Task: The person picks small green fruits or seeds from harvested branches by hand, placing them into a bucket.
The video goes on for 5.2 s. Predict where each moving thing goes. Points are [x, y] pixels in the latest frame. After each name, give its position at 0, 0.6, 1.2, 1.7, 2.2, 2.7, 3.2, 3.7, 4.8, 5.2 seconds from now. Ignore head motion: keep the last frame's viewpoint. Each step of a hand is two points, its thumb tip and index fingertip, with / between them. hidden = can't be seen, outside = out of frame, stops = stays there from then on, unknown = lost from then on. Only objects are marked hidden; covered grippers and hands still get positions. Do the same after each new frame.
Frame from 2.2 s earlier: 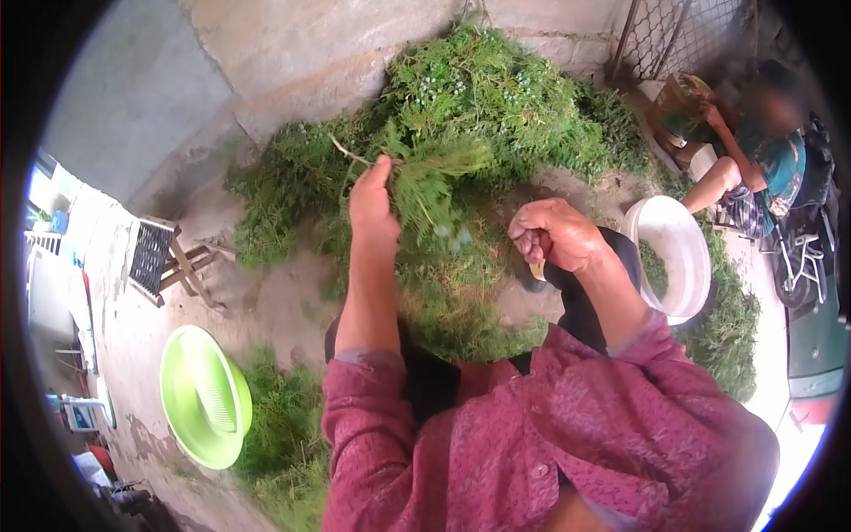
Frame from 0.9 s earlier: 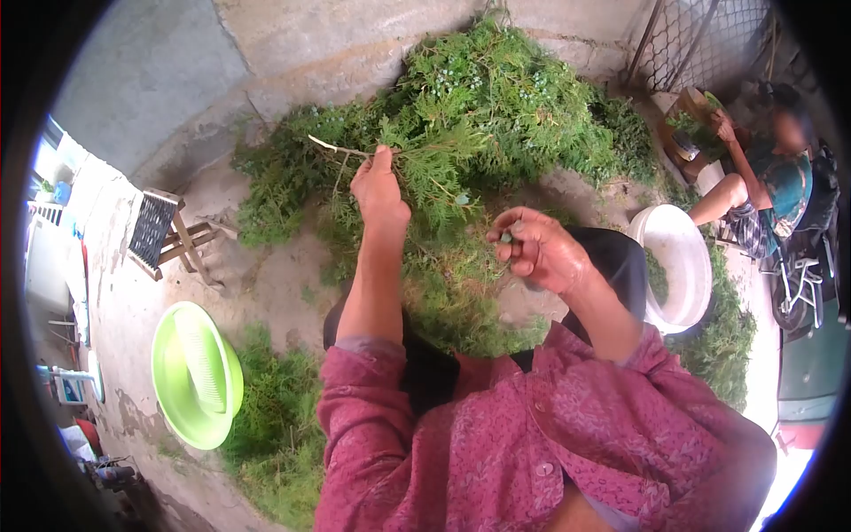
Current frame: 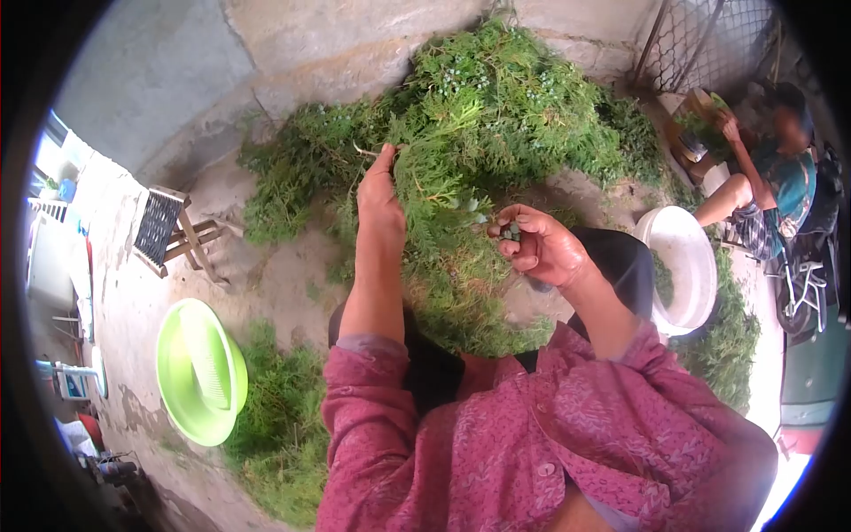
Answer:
small leafy cypress branch: [433, 173] [434, 172] [407, 155] [427, 170] [425, 185] [418, 182] [325, 233] [248, 380] hidden hidden
handful of small green cones: [509, 231] [486, 215] [471, 258] hidden hidden hidden hidden hidden hidden hidden
left hand: [386, 146]/[400, 147] [392, 147]/[407, 148] [366, 139]/[387, 141] [380, 146]/[397, 151] [386, 145]/[405, 149] [375, 152]/[391, 158] [304, 216]/[317, 206] [226, 387]/[236, 379] [419, 263]/[415, 258] [435, 258]/[429, 253]
right hand: [517, 218]/[505, 218] [494, 191]/[481, 202] [467, 237]/[469, 245] [509, 168]/[510, 174] [449, 219]/[448, 225] [451, 234]/[451, 237] [713, 223]/[711, 212] [671, 231]/[674, 224] [547, 193]/[543, 174] [545, 205]/[533, 182]

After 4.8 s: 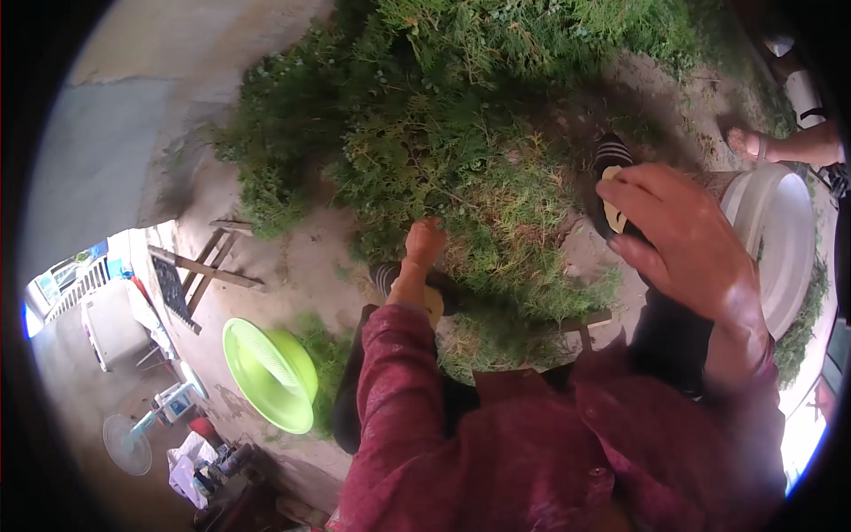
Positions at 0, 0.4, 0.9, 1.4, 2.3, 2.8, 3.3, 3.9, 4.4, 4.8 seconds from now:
forked cypress branch: [399, 166] [399, 166] [399, 166] [399, 166] [399, 166] [399, 166] [399, 166] [376, 179] [362, 114] [316, 122]
left hand: [445, 231]/[439, 221] [465, 211]/[457, 203] [461, 225]/[463, 214] [511, 325]/[524, 269] [552, 320]/[550, 295] [463, 238]/[452, 224] [453, 216]/[451, 197] [320, 210]/[329, 209] [177, 299]/[196, 281] [159, 342]/[165, 329]
right hand: [625, 242]/[620, 197] [618, 253]/[596, 198] [595, 250]/[600, 226] [538, 336]/[527, 318] [517, 243]/[518, 238] [567, 202]/[567, 240] [622, 184]/[596, 224] [677, 191]/[659, 228] [580, 177]/[581, 209] [453, 227]/[469, 217]

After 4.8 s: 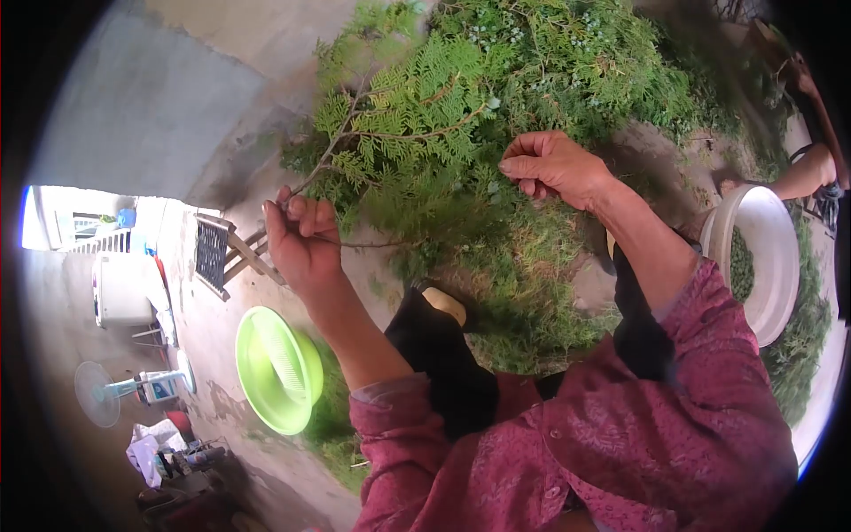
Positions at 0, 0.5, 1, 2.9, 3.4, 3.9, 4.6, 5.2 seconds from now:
forked cypress branch: [406, 133] [405, 149] [461, 216] [490, 216] [590, 246] hidden hidden [558, 243]
left hand: [265, 204]/[284, 191] [276, 199]/[292, 190] [409, 180]/[385, 161] [523, 208]/[528, 200] [644, 286]/[641, 287] [635, 295]/[631, 275] [621, 285]/[619, 272] [601, 254]/[605, 250]
right hand: [502, 164]/[509, 167] [475, 189]/[487, 189] [503, 167]/[515, 172] [563, 171]/[551, 172] [653, 306]/[648, 301] [646, 332]/[644, 324] [685, 334]/[686, 339] [667, 316]/[664, 324]

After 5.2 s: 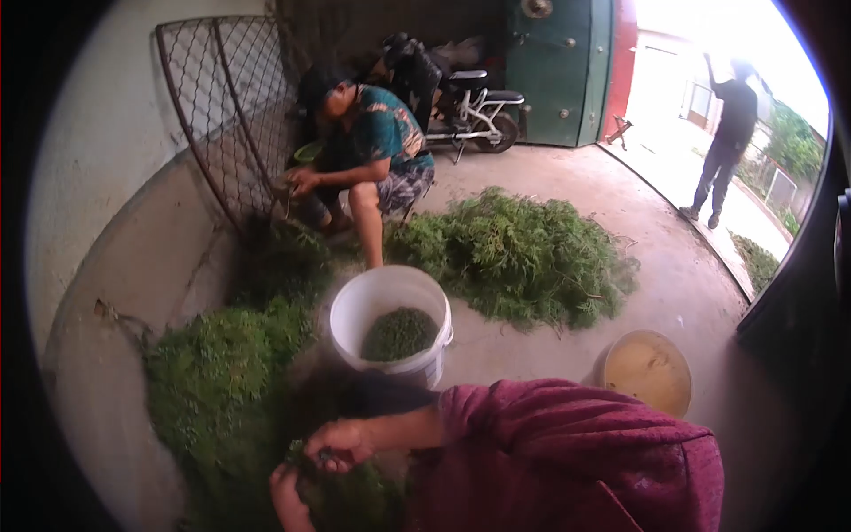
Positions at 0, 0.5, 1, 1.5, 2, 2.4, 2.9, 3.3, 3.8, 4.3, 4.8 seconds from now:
forked cypress branch: [319, 479] [306, 480] [302, 476] [303, 483] [304, 466] [307, 460] [307, 459] [310, 453] stops
handful of small green cones: [326, 458] [394, 303] hidden hidden hidden hidden hidden hidden hidden hidden hidden
left hand: [293, 467]/[296, 463] [292, 474]/[290, 481] [289, 476]/[288, 477] [289, 479]/[289, 480] [294, 464]/[289, 461] [299, 456]/[294, 455] [299, 459]/[299, 455] [301, 451]/[303, 450] stops
right hand: [309, 453]/[315, 455] [385, 290]/[384, 296] [387, 285]/[382, 286] [386, 298]/[380, 307] [419, 263]/[411, 268] [587, 154]/[585, 150] [433, 325]/[435, 342] [391, 396]/[395, 416] [395, 386]/[395, 407] stops

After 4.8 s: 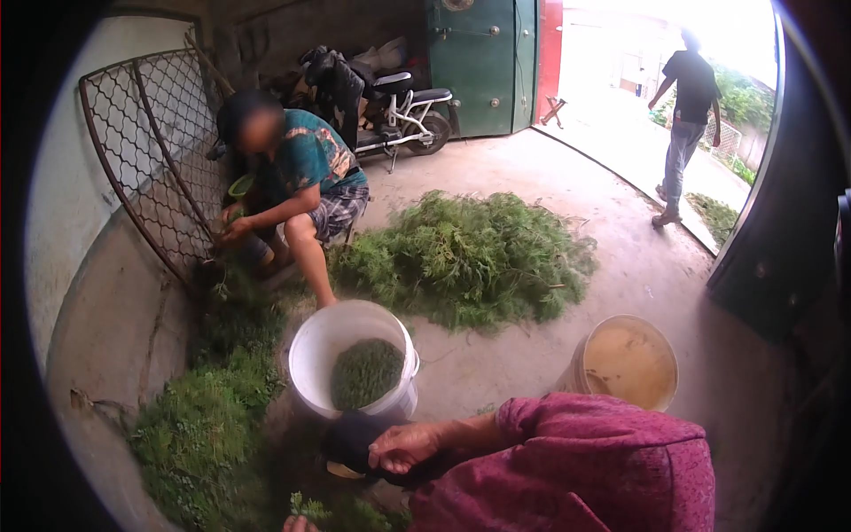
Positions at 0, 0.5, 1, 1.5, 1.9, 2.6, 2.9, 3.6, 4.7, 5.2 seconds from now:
forked cypress branch: [310, 512] outside outside outside outside outside outside outside outside outside
left hand: [299, 512]/[299, 510] outside outside outside outside outside outside outside outside unknown
right hand: [372, 445]/[375, 463] [281, 484]/[285, 494] outside outside outside outside outside outside outside outside

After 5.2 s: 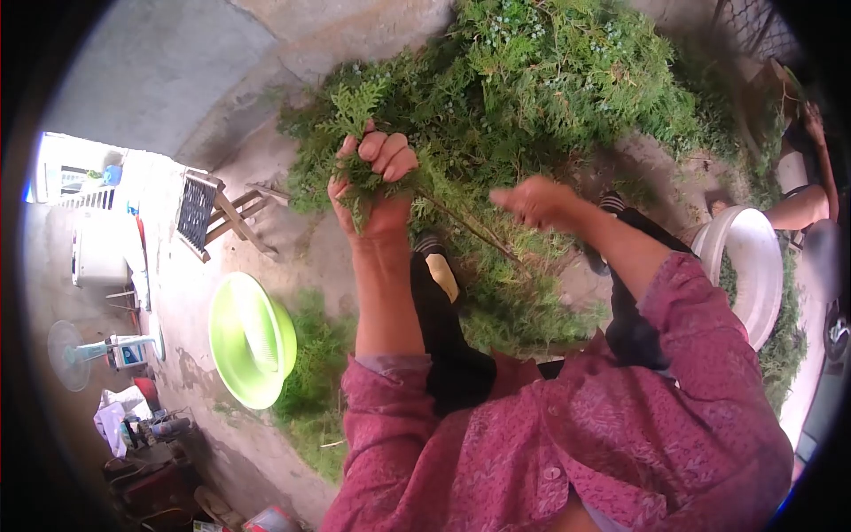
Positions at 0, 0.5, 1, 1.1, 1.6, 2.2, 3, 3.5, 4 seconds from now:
forked cypress branch: [399, 180] [427, 169] [488, 105] [491, 94] [459, 123] [439, 144] [478, 148] [470, 163] [471, 168]
handful of small green cones: hidden hidden hidden hidden hidden [580, 117] [578, 132] [576, 141] hidden
left hand: [348, 139]/[365, 123] [311, 156]/[309, 150] [424, 134]/[417, 140] [414, 135]/[413, 143] [396, 123]/[430, 111] [450, 144]/[461, 149] [501, 161]/[503, 153] [468, 172]/[465, 166] [473, 174]/[473, 173]
right hand: [494, 203]/[513, 218] [473, 207]/[488, 225] [495, 176]/[513, 192] [500, 171]/[516, 188] [480, 228]/[497, 237] [574, 79]/[556, 109] [549, 146]/[536, 131] [561, 116]/[553, 123] [548, 140]/[541, 135]

